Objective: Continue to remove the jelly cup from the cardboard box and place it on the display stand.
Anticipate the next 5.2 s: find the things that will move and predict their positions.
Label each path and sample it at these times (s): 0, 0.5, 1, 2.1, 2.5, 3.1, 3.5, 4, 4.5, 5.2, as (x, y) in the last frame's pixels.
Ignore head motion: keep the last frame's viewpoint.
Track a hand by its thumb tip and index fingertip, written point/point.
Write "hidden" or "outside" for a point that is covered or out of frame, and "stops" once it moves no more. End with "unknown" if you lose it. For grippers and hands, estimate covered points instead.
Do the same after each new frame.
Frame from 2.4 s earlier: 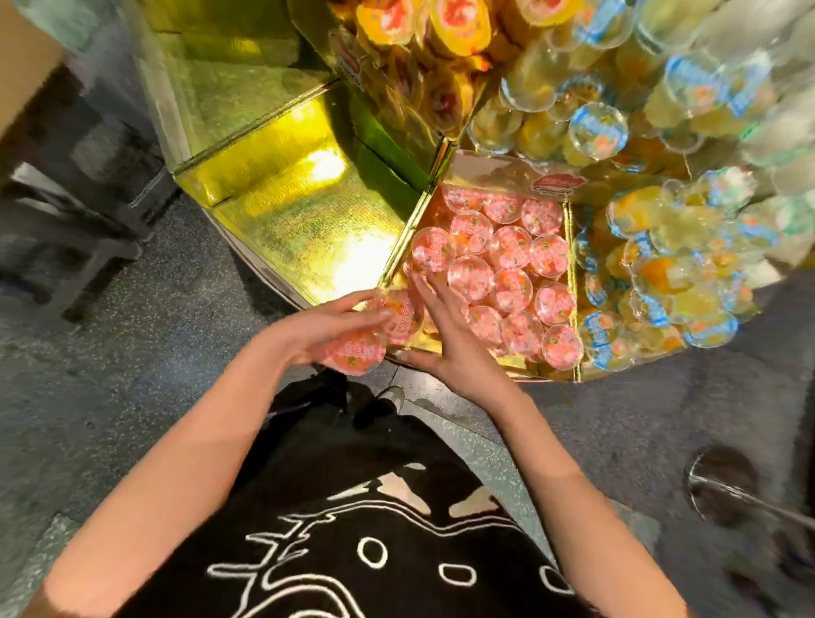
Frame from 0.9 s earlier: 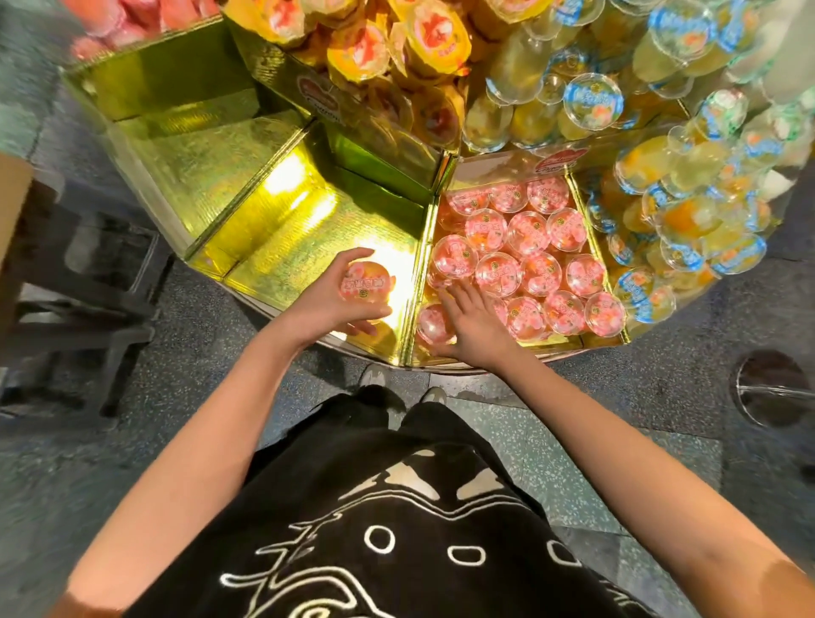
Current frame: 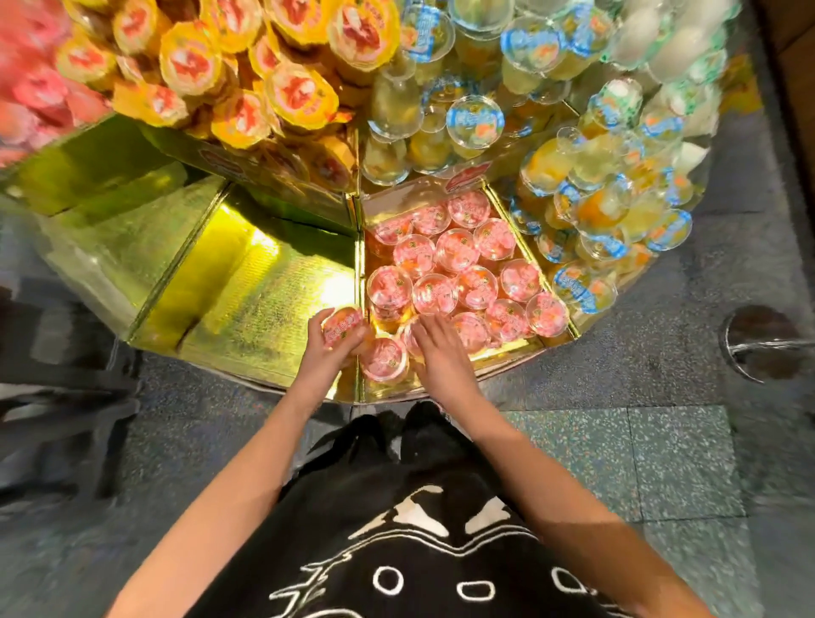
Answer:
pink-lidded jelly cup: (343, 329) (344, 336) (337, 344) (315, 345) (446, 220) (496, 183) (495, 188) (476, 201) hidden hidden
left hand: (365, 331)/(341, 310) (366, 340)/(342, 322) (359, 345)/(334, 329) (347, 343)/(309, 324) (472, 246)/(424, 208) (511, 210)/(457, 185) (508, 210)/(451, 186) (292, 273)/(270, 241) outside outside
right hand: (418, 361)/(413, 322) (421, 350)/(397, 315) (411, 350)/(397, 310) (412, 354)/(406, 312) (498, 279)/(514, 258) (528, 244)/(536, 233) (522, 244)/(532, 232) (333, 246)/(351, 217) outside outside

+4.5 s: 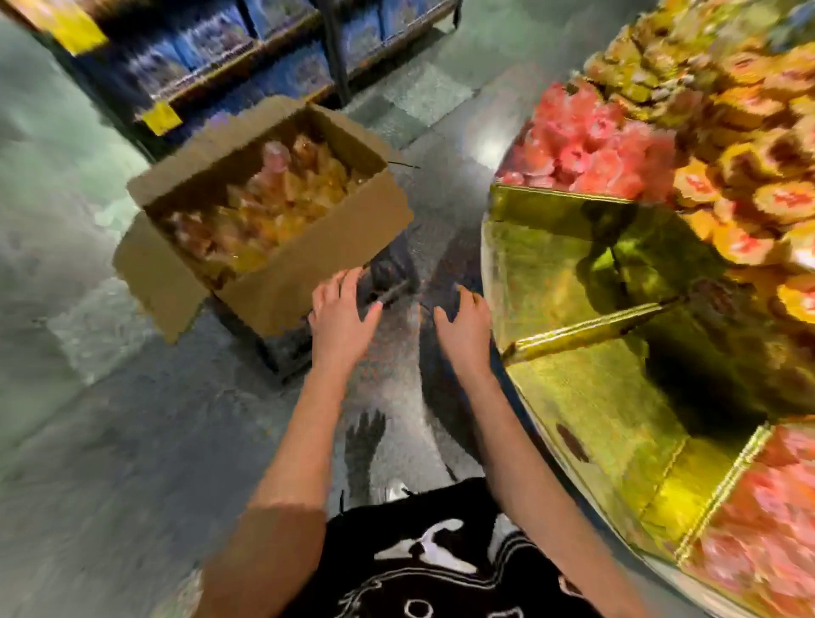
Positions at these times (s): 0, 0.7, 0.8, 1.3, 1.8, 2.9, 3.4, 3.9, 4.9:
pink-lidded jelly cup: hidden (250, 213) (250, 213) (250, 213) (245, 213) (226, 212) (217, 183) (235, 134) (644, 458)
pink-lidded jelly cup: hidden (226, 235) (226, 235) (226, 235) (226, 235) (220, 232) (220, 215) (239, 172) (591, 402)
pink-lidded jelly cup: hidden (196, 248) (196, 248) (196, 248) (195, 251) (206, 243) (202, 224) (215, 166) (603, 356)
left hand: (375, 298)/(353, 266) (217, 230)/(197, 226) (212, 227)/(194, 226) (202, 228)/(187, 224) (213, 230)/(200, 234) (210, 221)/(195, 226) (199, 201)/(188, 208) (222, 142)/(214, 147) (640, 397)/(643, 363)
right hand: (437, 308)/(459, 289) (273, 206)/(282, 197) (254, 198)/(259, 188) (231, 205)/(228, 192) (231, 219)/(238, 204) (219, 200)/(226, 204) (212, 177)/(209, 177) (229, 116)/(230, 122) (681, 461)/(703, 455)

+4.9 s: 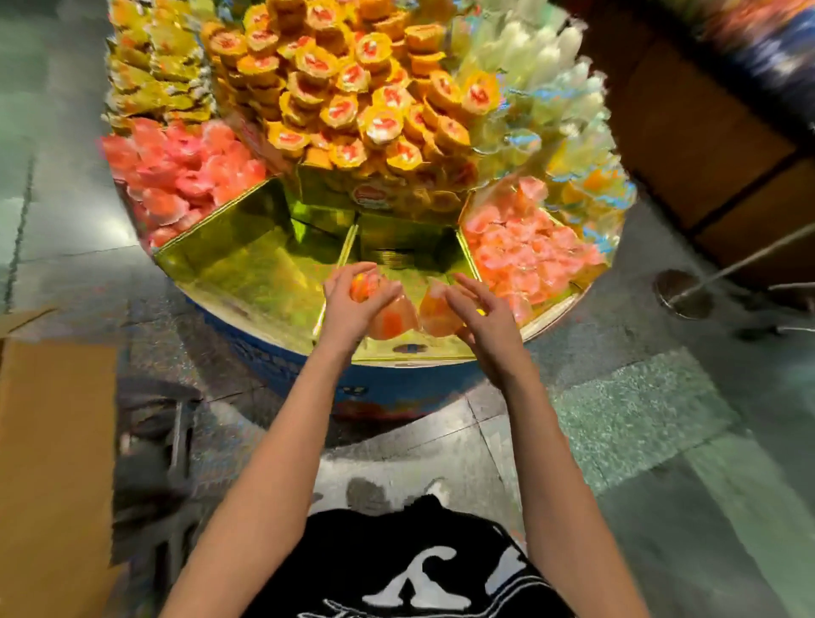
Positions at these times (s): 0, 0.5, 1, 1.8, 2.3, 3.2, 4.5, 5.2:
pink-lidded jelly cup: (442, 311) (586, 264) (559, 227) (510, 202) (515, 197) (522, 195) stops
pink-lidded jelly cup: (392, 316) (517, 277) (499, 257) (498, 239) (498, 243) (525, 221) (496, 211) (503, 208)
pink-lidded jelly cup: (365, 285) (512, 247) (490, 232) (483, 219) (483, 223) (508, 210) (485, 218) (559, 213)
left hand: (405, 284)/(386, 265) (534, 253)/(514, 235) (508, 234)/(490, 221) (499, 218)/(477, 209) (499, 222)/(477, 212) (511, 203)/(507, 202) (472, 212)/(463, 205) (552, 207)/(547, 208)
right hand: (453, 292)/(456, 278) (569, 268)/(584, 251) (542, 219)/(563, 218) (500, 208)/(516, 193) (505, 203)/(530, 186) (543, 216)/(532, 191) (493, 222)/(496, 205) (567, 224)/(553, 203)

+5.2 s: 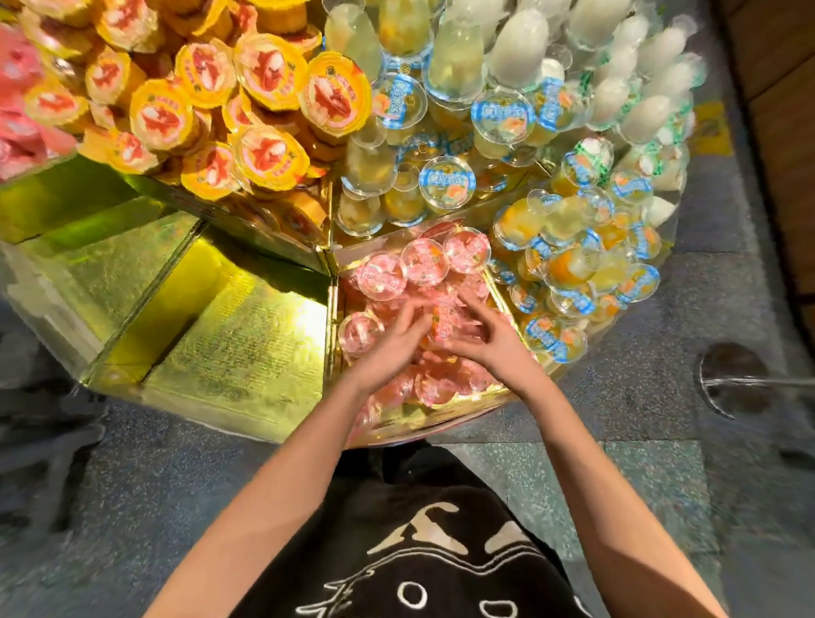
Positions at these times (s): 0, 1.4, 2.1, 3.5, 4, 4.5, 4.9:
pink-lidded jelly cup: (439, 324) (468, 305) (488, 289) (493, 328) (493, 301) (491, 294) (492, 294)
left hand: (429, 312)/(437, 302) (457, 299)/(459, 288) (466, 290)/(465, 281) (485, 332)/(482, 312) (487, 302)/(476, 280) (473, 312)/(468, 280) (472, 315)/(466, 285)
right hand: (439, 348)/(456, 293) (460, 324)/(470, 278) (487, 298)/(493, 267) (492, 343)/(497, 315) (503, 291)/(505, 266) (500, 303)/(502, 272) (505, 302)/(506, 273)

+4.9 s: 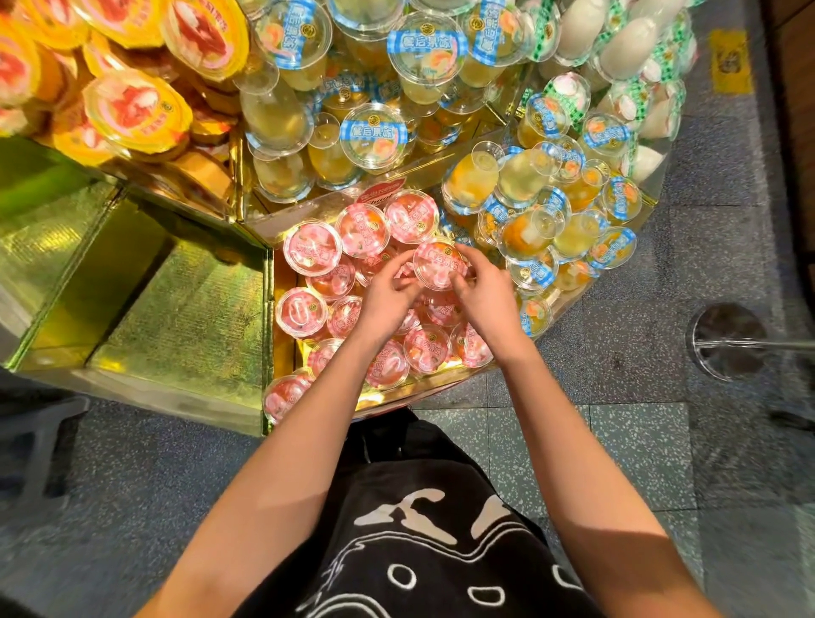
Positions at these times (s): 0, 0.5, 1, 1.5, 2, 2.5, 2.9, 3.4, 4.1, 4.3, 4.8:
left hand: (417, 289)/(412, 255) (406, 279)/(396, 249) (196, 288)/(165, 250) outside outside outside outside outside outside outside outside
right hand: (455, 274)/(458, 241) (456, 269)/(473, 238) (250, 281)/(262, 244) outside outside outside outside outside outside outside outside

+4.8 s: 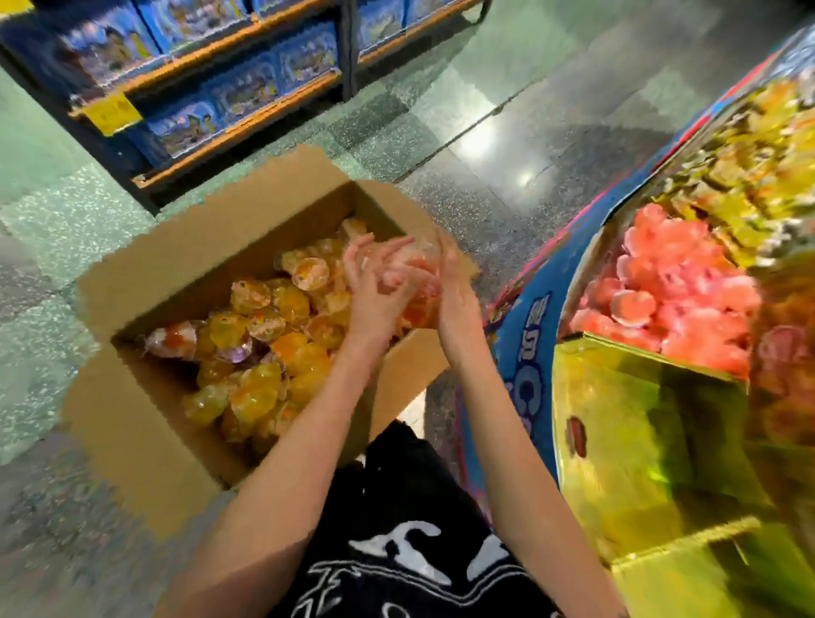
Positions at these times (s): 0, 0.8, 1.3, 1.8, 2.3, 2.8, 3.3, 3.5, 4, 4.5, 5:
pink-lidded jelly cup: (424, 306) outside outside outside outside outside outside outside outside stops
pink-lidded jelly cup: (415, 270) outside outside outside outside outside outside outside outside outside outside
pink-lidded jelly cup: (367, 260) outside outside outside outside outside outside outside outside outside outside
left hand: (424, 264)/(412, 248) outside outside outside outside outside outside outside outside outside outside
right hand: (452, 251)/(437, 229) outside outside outside outside outside outside outside outside outside outside

